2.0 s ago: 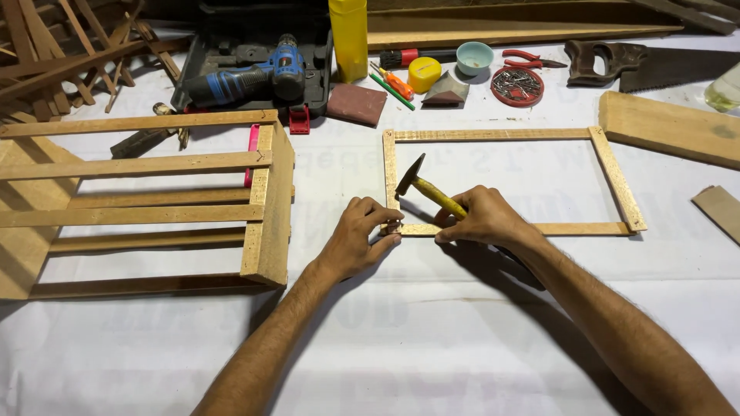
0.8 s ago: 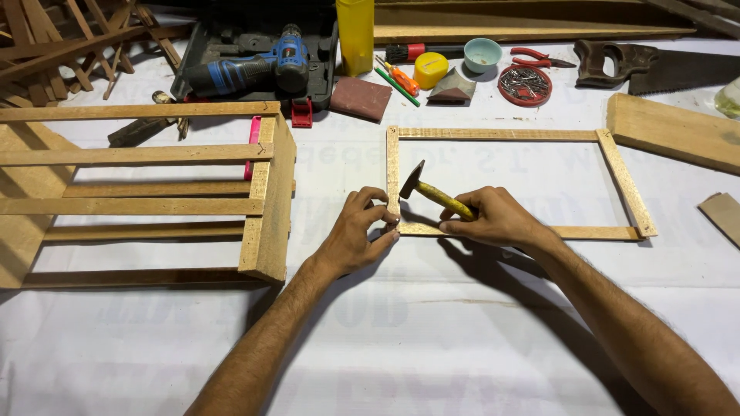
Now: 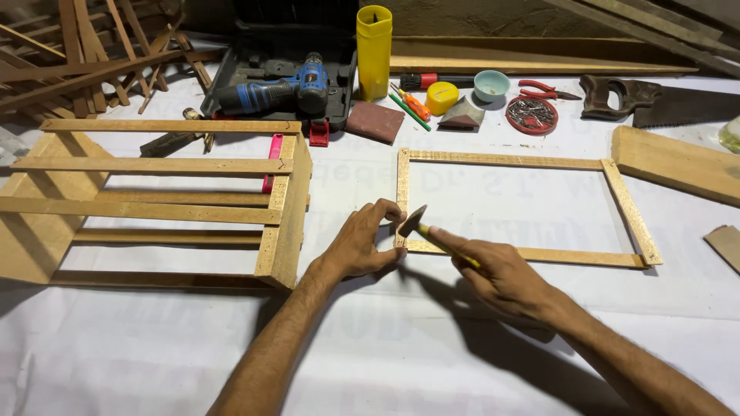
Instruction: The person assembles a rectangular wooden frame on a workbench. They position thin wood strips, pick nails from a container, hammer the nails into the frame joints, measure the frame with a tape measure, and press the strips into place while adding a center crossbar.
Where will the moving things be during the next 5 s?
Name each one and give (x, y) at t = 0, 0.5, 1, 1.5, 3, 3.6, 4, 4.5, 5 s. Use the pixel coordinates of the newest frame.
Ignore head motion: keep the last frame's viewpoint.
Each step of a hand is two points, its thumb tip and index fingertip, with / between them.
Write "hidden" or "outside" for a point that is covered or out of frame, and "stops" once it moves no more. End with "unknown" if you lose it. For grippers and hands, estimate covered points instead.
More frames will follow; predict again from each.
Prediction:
hammer with yellow and black handle: (460, 254) (465, 260) (461, 260) (462, 264) (692, 305) outside outside outside outside
left hand: (401, 250)/(398, 216) (399, 253)/(398, 215) (398, 252)/(396, 216) (397, 251)/(396, 215) (603, 252)/(607, 219) (621, 279)/(638, 241) (620, 275)/(628, 245) (613, 273)/(622, 242) (616, 272)/(621, 241)
right hand: (461, 258)/(434, 220) (463, 268)/(432, 227) (458, 265)/(431, 223) (455, 270)/(427, 231) (656, 279)/(658, 269) (678, 276)/(680, 259) (653, 276)/(650, 268) (720, 271)/(725, 281) (697, 284)/(689, 273)

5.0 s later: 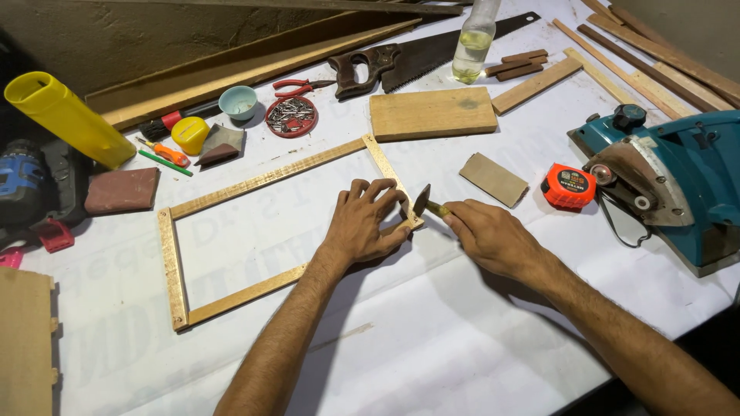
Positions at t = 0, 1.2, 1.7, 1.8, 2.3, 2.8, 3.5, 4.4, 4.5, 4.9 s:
hammer with yellow and black handle: (474, 233) (495, 191) stops
beige sandpaper piece: (494, 179) (494, 179) (494, 179) (494, 179) (494, 179) (494, 179) (494, 186) (451, 175) (415, 183) (254, 234)
left hand: (404, 231)/(399, 200) (172, 287)/(166, 261) (177, 293)/(170, 270) (178, 294)/(167, 266) (187, 280)/(173, 252) (366, 214)/(365, 192) (474, 185)/(485, 154) (427, 167)/(434, 147) (378, 182)/(388, 161) (213, 248)/(211, 235)
right hand: (446, 221)/(443, 211) (241, 284)/(236, 267) (238, 302)/(232, 292) (243, 301)/(237, 291) (256, 302)/(247, 283) (423, 237)/(423, 218) (509, 206)/(516, 169) (470, 183)/(473, 165) (426, 192)/(431, 176) (270, 237)/(257, 224)

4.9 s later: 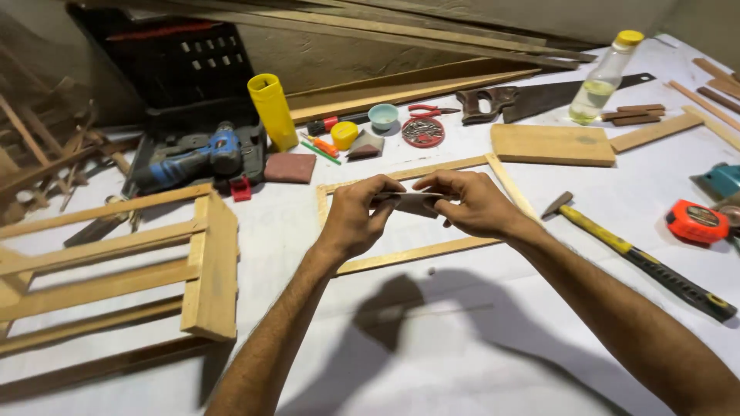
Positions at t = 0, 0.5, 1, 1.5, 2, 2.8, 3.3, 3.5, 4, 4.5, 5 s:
beige sandpaper piece: (414, 202) (325, 236) (327, 240) (319, 216) (325, 256) (320, 215) (324, 251) (320, 231) (318, 205) (324, 249) (321, 213)
left hand: (398, 199)/(400, 189) (310, 252)/(317, 232) (309, 262)/(320, 238) (305, 235)/(315, 214) (305, 279)/(319, 253) (305, 234)/(317, 216) (306, 272)/(320, 250) (308, 252)/(317, 234) (304, 225)/(313, 208) (307, 270)/(320, 248) (310, 227)/(316, 218)
right hand: (431, 204)/(421, 194) (350, 240)/(324, 227) (347, 251)/(327, 236) (338, 225)/(322, 214) (347, 270)/(328, 256) (345, 226)/(326, 215) (347, 267)/(329, 251) (341, 245)/(325, 231) (345, 216)/(326, 206) (345, 265)/(332, 249) (345, 220)/(328, 214)

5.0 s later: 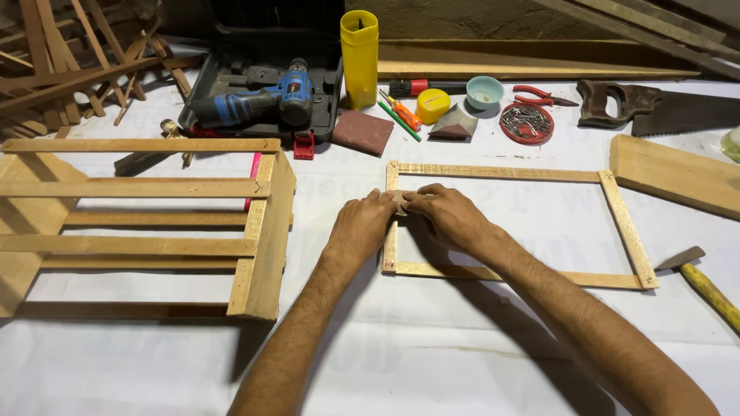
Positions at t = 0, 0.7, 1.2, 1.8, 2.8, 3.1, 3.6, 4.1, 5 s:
beige sandpaper piece: (398, 201) (419, 201) (554, 206) (678, 217) outside outside stops
left hand: (381, 214)/(389, 204) (399, 203)/(397, 192) (540, 214)/(525, 186) (669, 216)/(669, 198) outside (709, 257)/(707, 236) (526, 195)/(519, 181) (364, 165)/(362, 155) (638, 229)/(637, 217)
right hand: (423, 217)/(405, 204) (447, 210)/(434, 197) (613, 216)/(610, 196) outside outside outside (605, 226)/(612, 207) (478, 220)/(483, 198) (706, 273)/(705, 270)

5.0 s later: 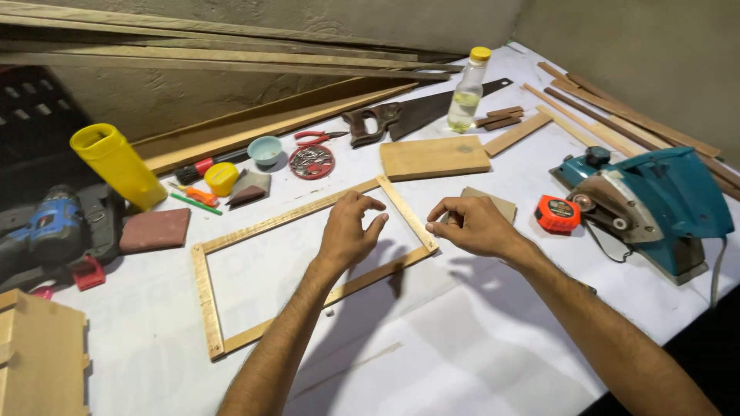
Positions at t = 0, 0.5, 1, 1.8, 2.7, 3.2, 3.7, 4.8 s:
hammer with yellow and black handle: (489, 236) (477, 225) (488, 241) (499, 217) stops
short pale wood strip: (567, 125) (567, 125) (567, 125) (567, 125) (567, 125) (567, 125) (559, 120) (528, 49)
left hand: (384, 218)/(380, 209) (415, 218)/(418, 212) (404, 237)/(398, 220) (384, 155)/(380, 134) (618, 99)/(611, 88) (588, 113)/(581, 108) (565, 112)/(560, 110) (548, 19)/(536, 37)
right hand: (431, 228)/(434, 225) (473, 237)/(472, 223) (450, 229)/(456, 219) (424, 145)/(431, 131) (706, 82)/(706, 79) (616, 123)/(615, 120) (585, 135)/(592, 130) (574, 44)/(562, 58)

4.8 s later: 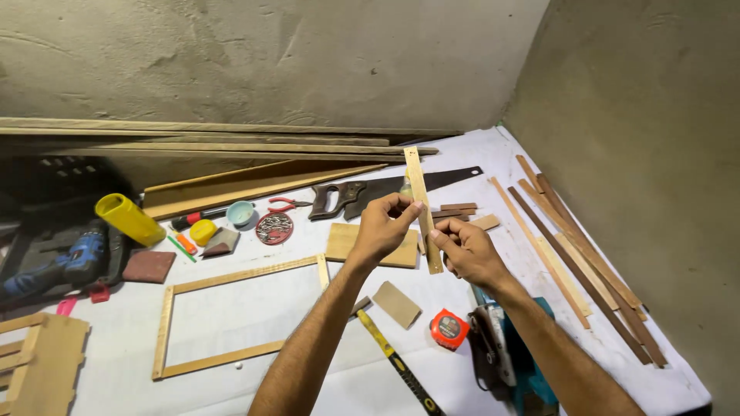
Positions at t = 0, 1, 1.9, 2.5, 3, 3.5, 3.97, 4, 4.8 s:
short pale wood strip: (423, 209) (242, 305) (213, 333) (200, 334) (198, 335) (197, 335) (195, 338) (196, 337) (189, 309)
left hand: (420, 205)/(418, 210) (217, 309)/(221, 311) (173, 352)/(169, 339) (172, 358)/(163, 333) (176, 359)/(173, 331) (176, 360)/(173, 332) (172, 363)/(171, 333) (172, 363)/(171, 333) (257, 320)/(256, 311)
right hand: (432, 234)/(429, 238) (226, 314)/(230, 304) (194, 338)/(205, 330) (183, 339)/(192, 337) (182, 339)/(190, 337) (182, 338)/(188, 337) (182, 339)/(189, 340) (181, 338)/(189, 340) (273, 330)/(279, 318)

